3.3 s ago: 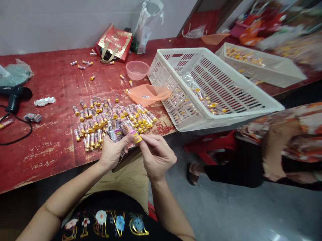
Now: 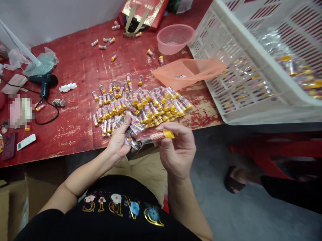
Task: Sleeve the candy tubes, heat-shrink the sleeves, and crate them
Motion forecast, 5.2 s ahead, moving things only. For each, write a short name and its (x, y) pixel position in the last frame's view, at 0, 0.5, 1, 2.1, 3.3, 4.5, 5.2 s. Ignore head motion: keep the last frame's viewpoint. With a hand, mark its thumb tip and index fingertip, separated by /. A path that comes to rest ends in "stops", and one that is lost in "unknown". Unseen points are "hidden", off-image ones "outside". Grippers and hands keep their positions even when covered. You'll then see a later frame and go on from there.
bunch of printed shrink sleeves: (127, 131) (124, 130) (125, 133) (121, 130) (90, 112) (114, 127) (114, 126)
yellow-capped candy tube: (157, 136) (154, 140) (151, 132) (137, 129) hidden hidden hidden
yellow-capped candy tube: (161, 60) (161, 60) (161, 60) (161, 60) hidden (159, 131) (139, 134)
left hand: (133, 113)/(133, 118) (136, 115)/(130, 120) (134, 115)/(130, 122) (143, 131)/(135, 122) (95, 102)/(98, 108) (124, 114)/(119, 121) (130, 122)/(128, 125)
right hand: (164, 139)/(163, 127) (161, 134)/(156, 129) (155, 137)/(162, 131) (145, 137)/(147, 133) unknown

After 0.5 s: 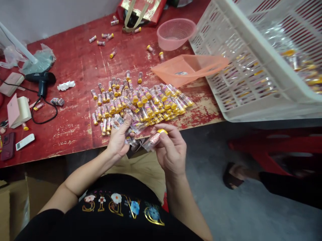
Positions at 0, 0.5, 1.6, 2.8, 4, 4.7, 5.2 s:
bunch of printed shrink sleeves: (124, 129) (125, 132) (121, 129) (89, 111) (114, 126) (114, 125) (121, 131)
yellow-capped candy tube: (154, 139) (152, 131) (138, 128) hidden hidden hidden hidden
yellow-capped candy tube: (161, 56) (161, 56) (161, 56) hidden (161, 129) (140, 133) (137, 128)
left hand: (136, 114)/(130, 119) (135, 114)/(130, 121) (144, 130)/(135, 121) (94, 100)/(97, 107) (124, 113)/(118, 120) (130, 121)/(128, 124) (142, 133)/(136, 128)
right hand: (162, 133)/(157, 128) (156, 136)/(163, 130) (146, 136)/(148, 132) unknown

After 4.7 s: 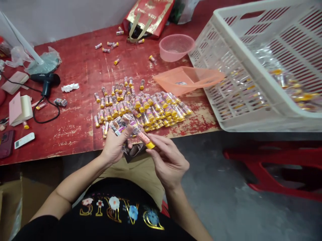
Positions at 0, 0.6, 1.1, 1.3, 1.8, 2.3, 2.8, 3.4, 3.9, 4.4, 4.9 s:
bunch of printed shrink sleeves: (120, 127) (126, 133) (125, 127) (123, 115) (99, 119) (97, 101) (113, 115) (122, 131) (123, 132) (127, 134) (128, 131)
yellow-capped candy tube: (142, 137) (143, 130) (140, 121) (136, 107) (135, 76) hidden hidden hidden hidden hidden hidden
yellow-capped candy tube: (152, 60) (152, 60) (152, 60) (152, 60) (152, 60) (142, 60) (139, 107) (157, 132) (148, 131) (170, 129) (162, 138)
left hand: (137, 124)/(132, 127) (147, 136)/(140, 131) (146, 128)/(136, 131) (138, 110)/(134, 113) (98, 111)/(101, 106) (102, 93)/(103, 99) (122, 103)/(119, 110) (131, 115)/(126, 119) (135, 119)/(129, 123) (135, 121)/(130, 124) (145, 125)/(136, 125)
right hand: (148, 149)/(150, 139) (148, 139)/(153, 133) (145, 132)/(147, 127) (147, 115)/(146, 111) (138, 74)/(139, 75) (139, 63)/(143, 66) (121, 106)/(126, 113) (154, 136)/(163, 126) (139, 127)/(142, 131) (176, 129)/(181, 124) (167, 142)/(172, 139)

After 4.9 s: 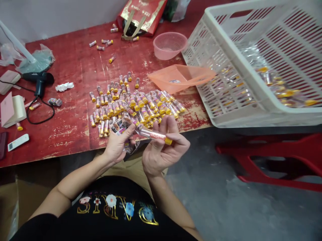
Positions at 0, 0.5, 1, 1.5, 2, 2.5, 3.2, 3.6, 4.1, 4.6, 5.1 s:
bunch of printed shrink sleeves: (122, 131) (122, 132) (125, 133) (124, 131) (124, 131) (114, 129) (80, 108) (92, 100) (122, 124) (156, 113) (148, 115)
yellow-capped candy tube: (155, 137) (158, 133) (150, 136) (138, 127) (138, 127) (136, 76) hidden hidden hidden hidden hidden
yellow-capped candy tube: (112, 60) (112, 60) (112, 60) (112, 60) (112, 60) (112, 60) (108, 62) (110, 83) (149, 114) outside (235, 47)
left hand: (138, 124)/(130, 124) (134, 120)/(131, 123) (142, 124)/(141, 125) (144, 130)/(139, 129) (145, 131)/(140, 131) (113, 113)/(120, 114) (80, 99)/(83, 107) (96, 90)/(98, 97) (130, 108)/(125, 111) (175, 90)/(167, 103) (173, 101)/(157, 107)
right hand: (159, 140)/(164, 137) (167, 132)/(166, 130) (154, 145)/(160, 136) (145, 137)/(147, 130) (144, 135)/(147, 132) (142, 79)/(141, 78) (108, 64)/(106, 61) (100, 89)/(105, 88) (141, 109)/(140, 112) outside (221, 55)/(221, 54)

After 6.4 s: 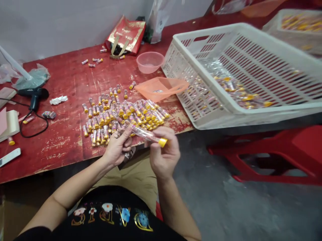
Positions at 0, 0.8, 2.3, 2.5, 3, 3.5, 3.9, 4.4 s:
bunch of printed shrink sleeves: (121, 139) (135, 135) (107, 139) (85, 132) (73, 115) (73, 115) (70, 113) (106, 135)
yellow-capped candy tube: (149, 137) (149, 133) (122, 92) hidden hidden hidden hidden hidden
yellow-capped candy tube: (99, 61) (99, 61) (99, 61) (99, 61) (97, 68) (96, 75) (90, 94) (133, 139)
left hand: (134, 128)/(127, 135) (156, 137)/(139, 138) (109, 125)/(111, 124) (87, 121)/(88, 120) (73, 107)/(76, 112) (70, 108)/(77, 112) (69, 105)/(78, 111) (120, 129)/(114, 129)
right hand: (152, 143)/(150, 131) (155, 140)/(156, 132) (124, 93)/(123, 93) (120, 94)/(119, 94) unknown

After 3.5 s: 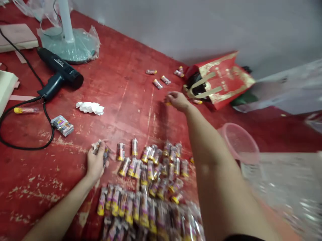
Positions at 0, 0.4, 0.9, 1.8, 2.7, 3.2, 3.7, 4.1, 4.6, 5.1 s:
bunch of printed shrink sleeves: (101, 151) (121, 233) hidden hidden hidden hidden hidden hidden hidden hidden
left hand: (105, 141)/(107, 143) outside/(135, 214) unknown
right hand: (162, 93)/(160, 94) outside/(215, 240) unknown

